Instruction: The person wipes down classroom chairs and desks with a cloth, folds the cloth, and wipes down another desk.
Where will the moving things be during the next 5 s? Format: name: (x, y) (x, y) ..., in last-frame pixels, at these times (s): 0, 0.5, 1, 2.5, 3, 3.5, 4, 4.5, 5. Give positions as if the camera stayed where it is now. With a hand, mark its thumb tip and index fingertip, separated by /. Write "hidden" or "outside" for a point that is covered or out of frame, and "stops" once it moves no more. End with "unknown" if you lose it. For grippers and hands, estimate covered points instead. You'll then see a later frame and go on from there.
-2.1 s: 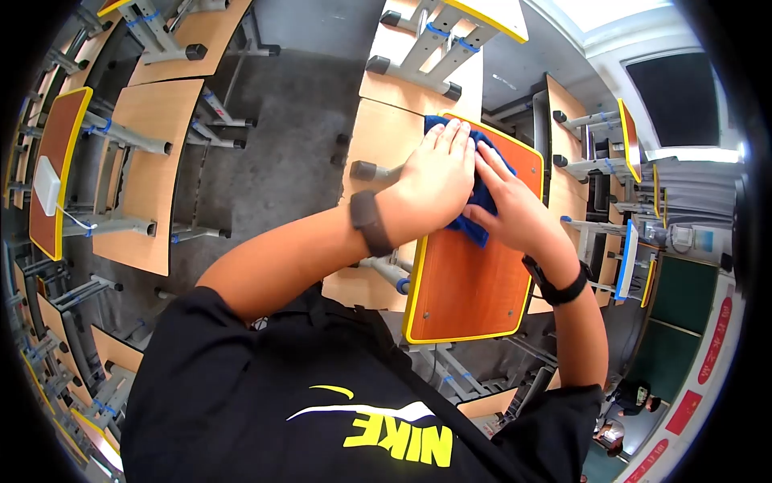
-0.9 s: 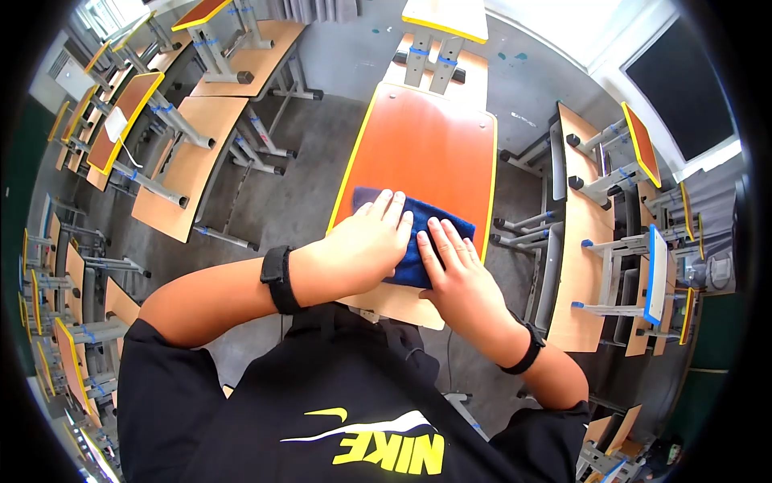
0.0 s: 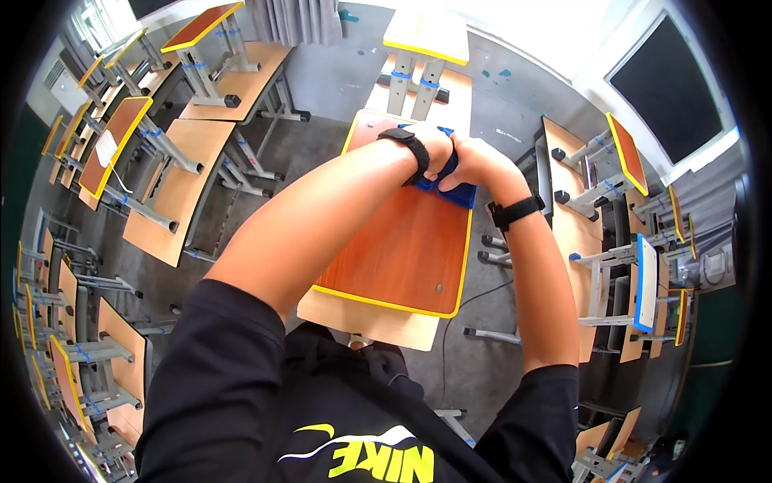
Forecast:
blue cleaning cloth: (444, 169) (437, 218) (416, 269) (384, 262) (362, 298) (163, 315) (105, 333) (75, 302) (68, 312)
left hand: (425, 178)/(426, 160) (412, 232)/(425, 199) (392, 291)/(408, 246) (368, 291)/(372, 243) (347, 314)/(353, 298) (156, 319)/(144, 303) (105, 343)/(101, 339) (72, 308)/(74, 313) (68, 321)/(69, 319)
right hand: (443, 192)/(450, 152) (442, 254)/(449, 195) (426, 311)/(418, 250) (408, 319)/(404, 260) (384, 328)/(378, 315) (176, 317)/(169, 300) (110, 325)/(102, 324) (78, 290)/(74, 292) (64, 301)/(64, 301)

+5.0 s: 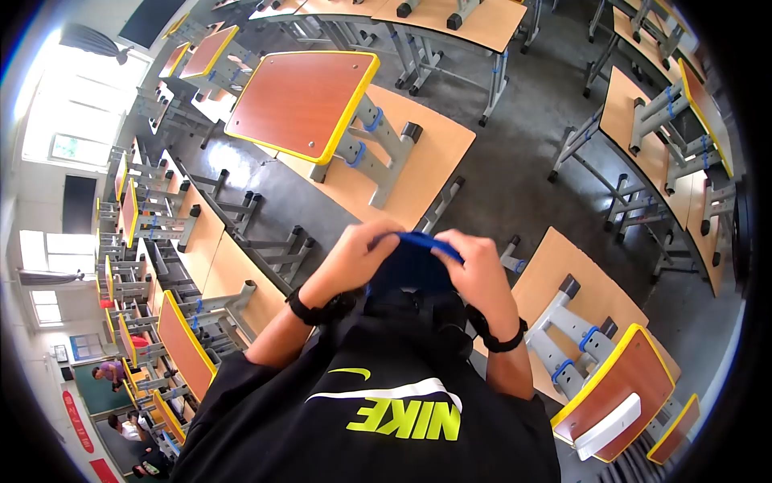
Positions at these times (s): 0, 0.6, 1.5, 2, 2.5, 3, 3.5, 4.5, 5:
blue cleaning cloth: (410, 260) (297, 112) (307, 101) (238, 112) (251, 113) (307, 104) (274, 83) (249, 123) (277, 141)
left hand: (393, 240)/(401, 233) (262, 145)/(265, 138) (294, 134)/(310, 106) (224, 136)/(231, 111) (240, 148)/(250, 112) (309, 119)/(325, 84) (260, 99)/(273, 69) (242, 151)/(247, 126) (257, 165)/(269, 149)
right hand: (436, 250)/(438, 240) (279, 153)/(287, 123) (292, 144)/(300, 115) (224, 152)/(228, 123) (235, 153)/(243, 118) (291, 121)/(298, 89) (283, 87)/(277, 75) (242, 153)/(244, 131) (262, 177)/(260, 158)

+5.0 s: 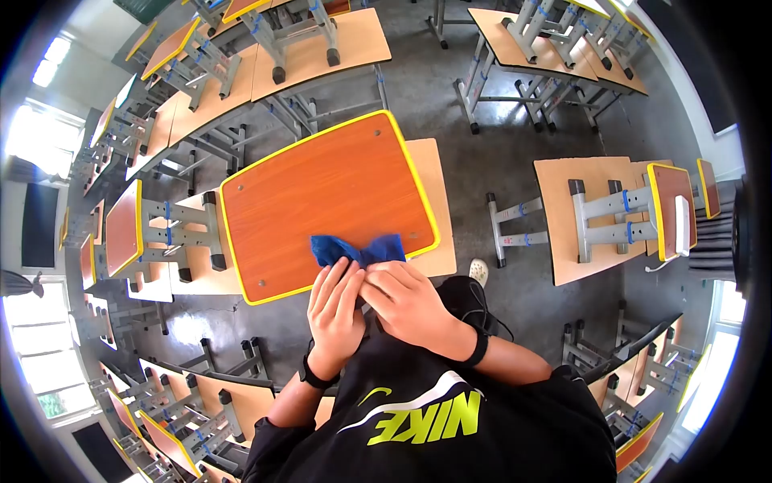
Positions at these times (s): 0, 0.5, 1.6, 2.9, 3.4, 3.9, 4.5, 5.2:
blue cleaning cloth: (359, 254) (574, 278) (575, 112) outside outside outside outside outside
left hand: (349, 297)/(359, 269) (582, 267)/(580, 254) (576, 111)/(571, 94) outside outside outside outside outside
right hand: (377, 302)/(365, 284) (575, 267)/(571, 253) (583, 129)/(579, 109) outside outside outside outside outside

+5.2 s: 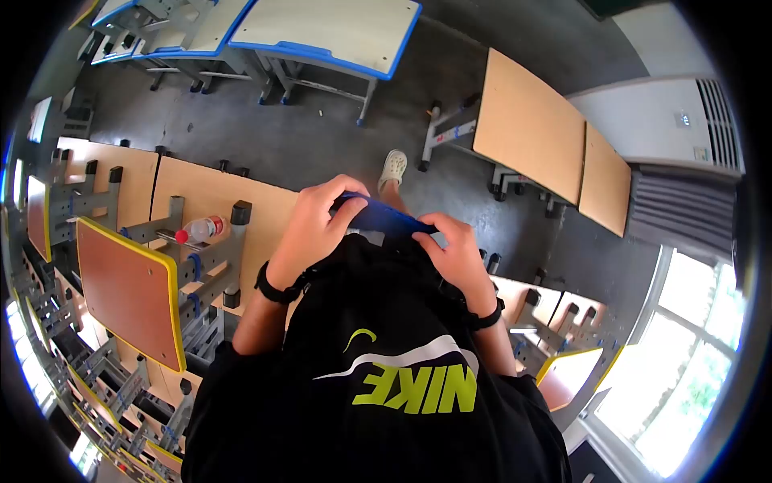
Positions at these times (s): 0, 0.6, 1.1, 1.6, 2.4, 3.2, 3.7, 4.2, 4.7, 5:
blue cleaning cloth: (384, 217) (391, 59) (318, 33) (262, 18) (303, 23) (305, 22) (343, 29) (370, 41) stops
left hand: (362, 200)/(360, 195) (364, 56)/(363, 57) (290, 35)/(290, 38) (267, 30)/(265, 29) (289, 25)/(305, 27) (291, 23)/(307, 26) (331, 29)/(349, 33) (365, 44)/(379, 52) (380, 47)/(371, 50) (376, 44)/(372, 52)
right hand: (420, 235)/(422, 222) (414, 52)/(408, 48) (332, 26)/(330, 29) (288, 8)/(284, 9) (298, 22)/(307, 23) (299, 22)/(309, 22) (337, 29)/(349, 29) (375, 38)/(385, 42) (384, 40)/(382, 40) (386, 44)/(380, 41)

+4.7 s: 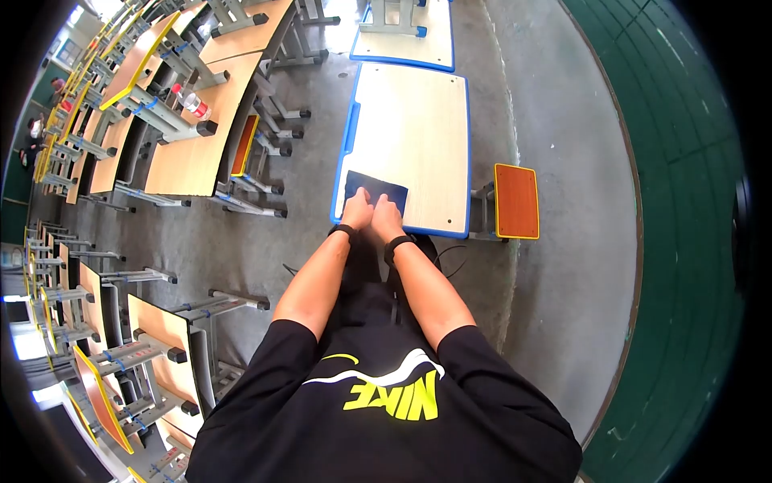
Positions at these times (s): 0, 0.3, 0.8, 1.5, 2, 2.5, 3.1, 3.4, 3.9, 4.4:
blue cleaning cloth: (375, 197) (376, 195) (377, 196) (411, 203) (410, 201) (410, 197) (412, 157) (414, 132) (414, 108) (413, 101)
left hand: (370, 205)/(366, 196) (376, 199)/(365, 198) (379, 202)/(369, 199) (414, 209)/(405, 215) (412, 193)/(409, 209) (411, 180)/(405, 196) (415, 140)/(411, 159) (416, 114)/(413, 133) (419, 91)/(415, 106) (413, 89)/(418, 103)
right hand: (377, 203)/(382, 204) (374, 208)/(380, 202) (373, 214)/(383, 203) (411, 214)/(416, 214) (416, 200)/(424, 208) (415, 184)/(410, 193) (420, 148)/(416, 155) (420, 119)/(421, 126) (420, 101)/(421, 104) (417, 89)/(423, 92)

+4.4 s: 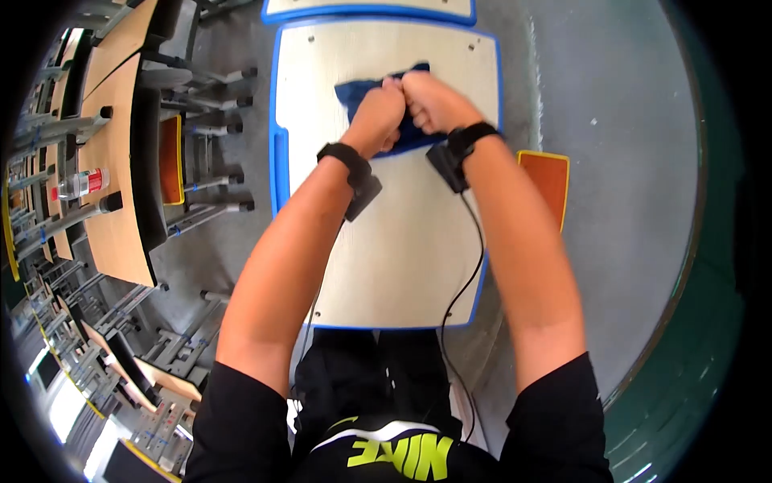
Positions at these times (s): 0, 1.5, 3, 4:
blue cleaning cloth: (391, 111) (399, 49) (420, 296) (435, 285)
left hand: (390, 78)/(403, 111) (402, 24)/(405, 49) (423, 288)/(418, 293) (446, 269)/(440, 274)
right hand: (399, 83)/(412, 94) (408, 31)/(414, 45) (429, 284)/(425, 307) (445, 264)/(443, 285)

